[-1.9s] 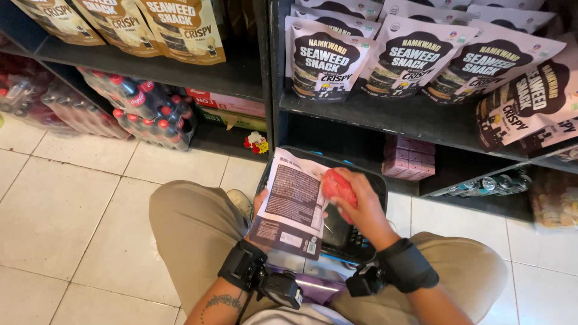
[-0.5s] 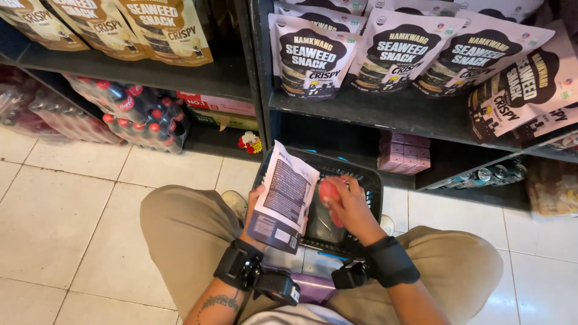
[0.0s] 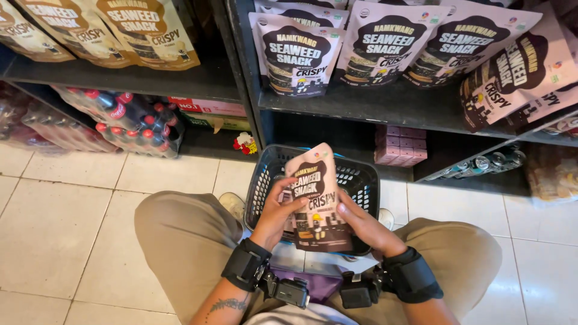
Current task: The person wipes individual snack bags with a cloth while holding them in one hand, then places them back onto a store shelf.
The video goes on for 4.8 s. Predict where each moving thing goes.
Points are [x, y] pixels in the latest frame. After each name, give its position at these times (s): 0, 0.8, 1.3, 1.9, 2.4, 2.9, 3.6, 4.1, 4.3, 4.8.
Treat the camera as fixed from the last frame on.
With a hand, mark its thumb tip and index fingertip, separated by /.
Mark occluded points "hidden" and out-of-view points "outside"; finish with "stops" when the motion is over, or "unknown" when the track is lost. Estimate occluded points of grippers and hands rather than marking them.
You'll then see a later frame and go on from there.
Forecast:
pink seaweed snack bag: [315, 199] [381, 84] [381, 63] [372, 57] [375, 81] stops
pink seaweed snack bag: hidden [286, 211] [286, 211] [286, 211] [286, 211] [286, 211] [292, 221] [295, 231] [298, 235] [297, 217]
red cloth with flower pattern: [325, 190] [318, 181] [318, 181] [318, 181] [318, 181] [318, 181] [331, 201] [325, 217] [327, 230] [331, 223]
pink seaweed snack bag: [296, 59] [296, 59] [289, 58] [292, 56] [300, 56] [287, 74] stops
left hand: [305, 200]/[298, 180] [331, 86]/[334, 78] [297, 96]/[272, 78] [303, 94]/[278, 79] [301, 100]/[282, 88] [282, 202]/[282, 196] [271, 238]/[271, 236] [283, 222]/[283, 222] [288, 229]/[288, 229] [277, 219]/[278, 221]
right hand: [338, 205]/[328, 186] [407, 98]/[403, 97] [409, 75]/[408, 77] [405, 67]/[401, 69] [403, 84]/[410, 75] [334, 202]/[328, 199] [319, 216]/[328, 201] [311, 228]/[325, 220] [315, 234]/[321, 234] [324, 214]/[319, 218]

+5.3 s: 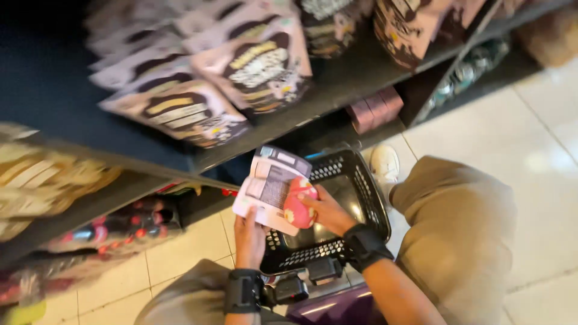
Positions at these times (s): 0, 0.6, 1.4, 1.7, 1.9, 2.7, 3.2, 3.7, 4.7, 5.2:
pink seaweed snack bag: [273, 189] [245, 251] [269, 196] [260, 207] [250, 208] [261, 248] [266, 247] [233, 237] [251, 217] [251, 218]
red cloth with flower pattern: [301, 202] [280, 266] [283, 211] [281, 233] [232, 320] [204, 234] [204, 243] [265, 263] [230, 270] [289, 234]
left hand: [252, 208]/[251, 198] [240, 217]/[245, 209] [255, 217]/[265, 203] [247, 222]/[246, 205] [234, 223]/[242, 207] [254, 254]/[255, 236] [256, 255]/[260, 239] [216, 247]/[228, 230] [235, 234]/[253, 218] [224, 235]/[236, 219]
right hand: [303, 196]/[303, 191] [296, 249]/[281, 223] [302, 183]/[304, 175] [306, 214]/[313, 196] [273, 291]/[258, 277] [240, 224]/[227, 211] [246, 229]/[233, 218] [292, 241]/[277, 235] [269, 256]/[251, 250] [294, 202]/[286, 181]

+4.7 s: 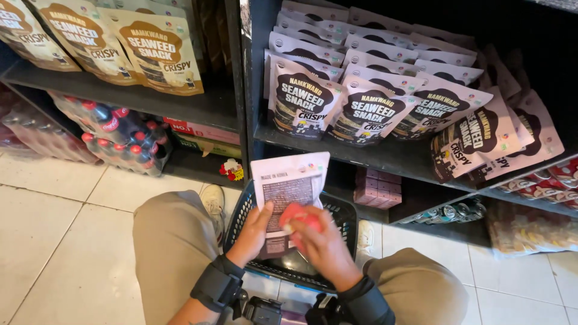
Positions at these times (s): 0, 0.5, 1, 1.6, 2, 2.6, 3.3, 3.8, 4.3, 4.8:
pink seaweed snack bag: [287, 200] [284, 201] [293, 214] [310, 217] [295, 222] [290, 220] [290, 235] [290, 236] [281, 231] [307, 251]
red cloth with flower pattern: [299, 220] [334, 227] [307, 233] [297, 209] [259, 264] [267, 258] [322, 201] [323, 203] [315, 230] [317, 231]
left hand: [269, 204]/[286, 202] [257, 199]/[269, 194] [290, 223]/[299, 209] [271, 210]/[308, 212] [264, 211]/[296, 213] [267, 206]/[296, 207] [276, 227]/[296, 234] [270, 224]/[292, 230] [253, 211]/[283, 213] [289, 232]/[297, 225]
right hand: [300, 235]/[293, 221] [333, 211]/[334, 193] [300, 232]/[309, 209] [295, 228]/[292, 208] [266, 279]/[253, 267] [268, 272]/[259, 256] [315, 199]/[317, 180] [316, 204]/[318, 187] [309, 246]/[309, 229] [312, 246]/[311, 232]

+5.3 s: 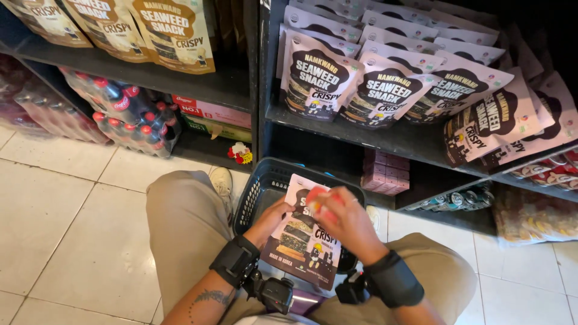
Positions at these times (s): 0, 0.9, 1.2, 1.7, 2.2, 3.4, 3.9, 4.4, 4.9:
pink seaweed snack bag: [307, 231] [294, 203] [311, 205] [326, 206] [327, 208] [314, 225] [307, 217] [311, 216] [311, 222]
left hand: [291, 207]/[300, 195] [269, 189]/[277, 175] [283, 192]/[293, 184] [296, 197]/[303, 189] [297, 199]/[303, 190] [306, 211]/[309, 202] [297, 201]/[300, 193] [304, 217]/[303, 200] [305, 217]/[304, 201]
right hand: [315, 222]/[315, 205] [333, 203]/[332, 190] [336, 208]/[340, 197] [336, 209]/[353, 191] [336, 210]/[354, 192] [328, 214]/[333, 203] [316, 225]/[324, 212] [319, 222]/[324, 212] [321, 221]/[323, 212]

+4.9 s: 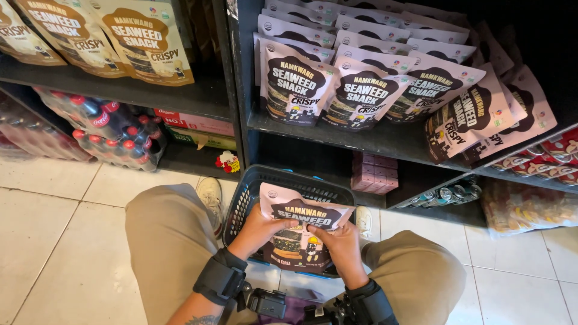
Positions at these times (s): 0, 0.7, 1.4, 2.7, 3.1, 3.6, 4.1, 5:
pink seaweed snack bag: [302, 228] [305, 234] [307, 233] [304, 235] [304, 235] [306, 226] [309, 231] [318, 193]
left hand: [295, 224]/[294, 208] [297, 230]/[298, 218] [298, 213]/[299, 218] [299, 213]/[296, 220] [299, 214]/[294, 220] [293, 212]/[290, 212] [297, 234]/[296, 220] [297, 230]/[300, 211]
right hand: [312, 227]/[313, 218] [317, 223]/[315, 218] [323, 219]/[317, 223] [318, 219]/[314, 223] [317, 219]/[314, 222] [314, 228]/[316, 219] [327, 224]/[326, 219] [357, 202]/[351, 198]

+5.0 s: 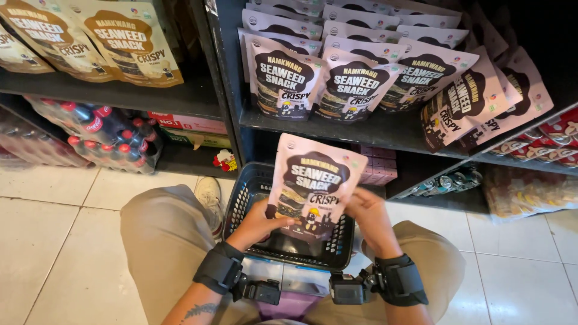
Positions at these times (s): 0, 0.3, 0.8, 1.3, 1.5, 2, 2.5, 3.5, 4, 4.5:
pink seaweed snack bag: [312, 187] [305, 208] [306, 222] [306, 223] [310, 223] [312, 218] [311, 227] [369, 133] [369, 140] [362, 133]
left hand: [293, 224]/[295, 205] [289, 213]/[290, 202] [297, 198]/[299, 193] [296, 196]/[293, 199] [290, 190]/[290, 195] [291, 183]/[296, 182] [289, 188]/[289, 188] [303, 160]/[310, 158] [305, 157]/[306, 160] [330, 182]/[325, 174]
right hand: [351, 194]/[346, 189] [335, 207]/[331, 204] [332, 197]/[327, 198] [332, 202]/[333, 204] [345, 196]/[339, 195] [356, 190]/[349, 190] [346, 199]/[347, 197] [398, 128]/[398, 123] [408, 126]/[412, 122] [403, 118]/[404, 120]

